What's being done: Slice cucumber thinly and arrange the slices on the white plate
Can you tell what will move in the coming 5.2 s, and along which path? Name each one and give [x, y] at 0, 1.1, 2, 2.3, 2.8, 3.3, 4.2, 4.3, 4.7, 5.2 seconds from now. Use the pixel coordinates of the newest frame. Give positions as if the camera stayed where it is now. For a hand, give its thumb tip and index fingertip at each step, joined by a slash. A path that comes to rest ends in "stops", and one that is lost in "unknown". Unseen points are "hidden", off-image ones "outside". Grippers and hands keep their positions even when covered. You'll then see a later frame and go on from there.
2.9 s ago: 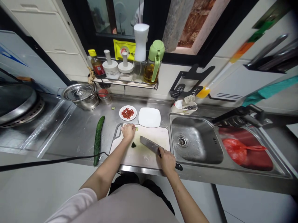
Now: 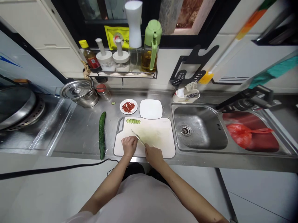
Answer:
kitchen knife with black handle: [142, 142] [141, 141] [141, 140] [140, 140] [140, 139] [140, 138] [138, 137] stops
right hand: [147, 148]/[146, 146] [146, 148]/[146, 147] [145, 149]/[145, 146] [145, 148]/[144, 146] [145, 147]/[144, 146] [145, 146]/[144, 145] [143, 143]/[142, 143] stops

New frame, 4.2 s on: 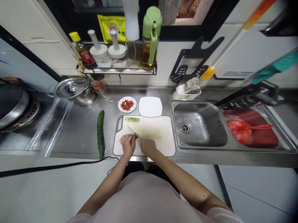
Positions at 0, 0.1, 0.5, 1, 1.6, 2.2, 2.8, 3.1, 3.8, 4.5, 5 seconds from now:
kitchen knife with black handle: [137, 136] [137, 136] [137, 135] [136, 134] [148, 136] [156, 139] [156, 139] [157, 139] [155, 137] [148, 139] [146, 140]
thin cucumber slice: hidden hidden [136, 135] [136, 134] [144, 131] [148, 131] [141, 122] stops
left hand: [134, 136]/[135, 136] [134, 136]/[135, 136] [133, 136]/[134, 136] [133, 136]/[134, 136] [126, 130]/[126, 126] [146, 131]/[146, 131] [140, 122]/[140, 122] [138, 120]/[138, 120] [131, 128]/[131, 127] [133, 136]/[133, 135] [133, 135]/[133, 134]
right hand: [143, 142]/[141, 142] [142, 142]/[141, 142] [142, 142]/[141, 141] [142, 140]/[140, 140] [156, 138]/[152, 132] [162, 141]/[157, 134] [163, 144]/[161, 137] [163, 144]/[162, 136] [162, 143]/[161, 139] [152, 144]/[153, 144] [152, 145]/[152, 145]

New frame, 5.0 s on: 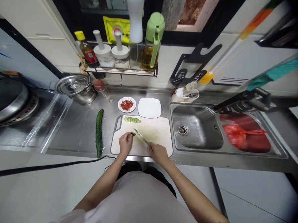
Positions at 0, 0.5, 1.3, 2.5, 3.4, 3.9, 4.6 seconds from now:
kitchen knife with black handle: [144, 140] [142, 141] [152, 138] [154, 136] [153, 139] [146, 140] [143, 141]
short cucumber stub: [133, 134] [131, 135] [112, 108] [111, 102] stops
long green cucumber: [99, 133] [99, 133] [99, 133] [99, 132] [113, 142] [116, 141] [116, 144]
left hand: [131, 135]/[132, 134] [133, 135]/[132, 134] [112, 109]/[110, 107] [100, 122]/[96, 121] [118, 142]/[124, 134] [122, 143]/[126, 135] [135, 137]/[137, 133]
right hand: [150, 145]/[149, 145] [149, 146]/[147, 144] [156, 143]/[156, 141] [158, 142]/[157, 140] [155, 147]/[155, 145] [150, 148]/[149, 146] [145, 150]/[146, 147]

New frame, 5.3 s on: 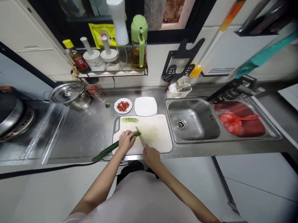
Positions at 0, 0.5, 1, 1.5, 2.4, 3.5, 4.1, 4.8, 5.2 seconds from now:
kitchen knife with black handle: [142, 139] [142, 139] [142, 140] [141, 138] [141, 141] [147, 147] [156, 142] [155, 140] [155, 139]
small cucumber tip: hidden hidden hidden hidden [140, 134] [140, 134] [141, 128] [119, 113] [106, 109]
left hand: [135, 136]/[137, 132] [135, 137]/[137, 132] [135, 136]/[137, 132] [135, 136]/[137, 132] [135, 136]/[137, 132] [137, 137]/[135, 129] [141, 131]/[140, 126] [120, 114]/[117, 113] [108, 109]/[104, 110]
right hand: [146, 148]/[145, 147] [146, 148]/[146, 147] [145, 147]/[145, 147] [145, 147]/[144, 147] [145, 149]/[145, 148] [152, 153]/[151, 153] [160, 149]/[158, 149] [158, 146]/[156, 146] [159, 146]/[158, 147]

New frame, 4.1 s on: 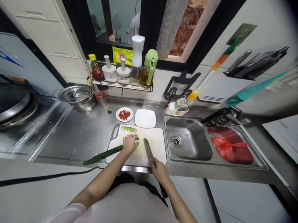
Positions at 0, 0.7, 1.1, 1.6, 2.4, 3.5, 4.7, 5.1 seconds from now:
kitchen knife with black handle: [150, 155] [150, 153] [150, 152] [150, 152] [143, 151] [136, 148] [134, 144] [134, 144]
small cucumber tip: [137, 138] [119, 120] [107, 114] stops
left hand: [138, 141]/[137, 136] [120, 121]/[118, 120] [109, 114]/[105, 115] unknown
right hand: [153, 162]/[151, 162] [152, 158]/[150, 159] [153, 159]/[151, 160] [153, 158]/[152, 160] [146, 157]/[144, 158] [139, 156]/[139, 156] [137, 151]/[136, 151] [137, 152]/[136, 151]

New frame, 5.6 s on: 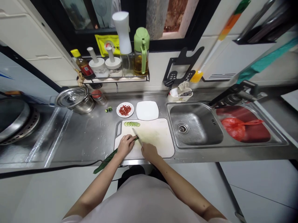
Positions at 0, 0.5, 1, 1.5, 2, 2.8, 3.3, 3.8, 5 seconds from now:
kitchen knife with black handle: [139, 140] [139, 140] [140, 141] [146, 142] [153, 142] [155, 141] [155, 141] [153, 138] [141, 141]
small thin cucumber slice: hidden hidden hidden hidden [145, 137] [140, 125] stops
left hand: [134, 141]/[137, 136] [134, 141]/[137, 136] [134, 141]/[136, 137] [134, 141]/[135, 135] [140, 133]/[140, 129] [138, 125]/[139, 124] [138, 123]/[138, 123] [131, 134]/[132, 133] [134, 139]/[136, 137]
right hand: [144, 147]/[143, 147] [143, 147]/[143, 147] [144, 148]/[143, 147] [151, 149]/[150, 148] [159, 147]/[155, 140] [160, 148]/[159, 141] [161, 148]/[160, 142] [159, 145]/[157, 142] [145, 148]/[144, 148]

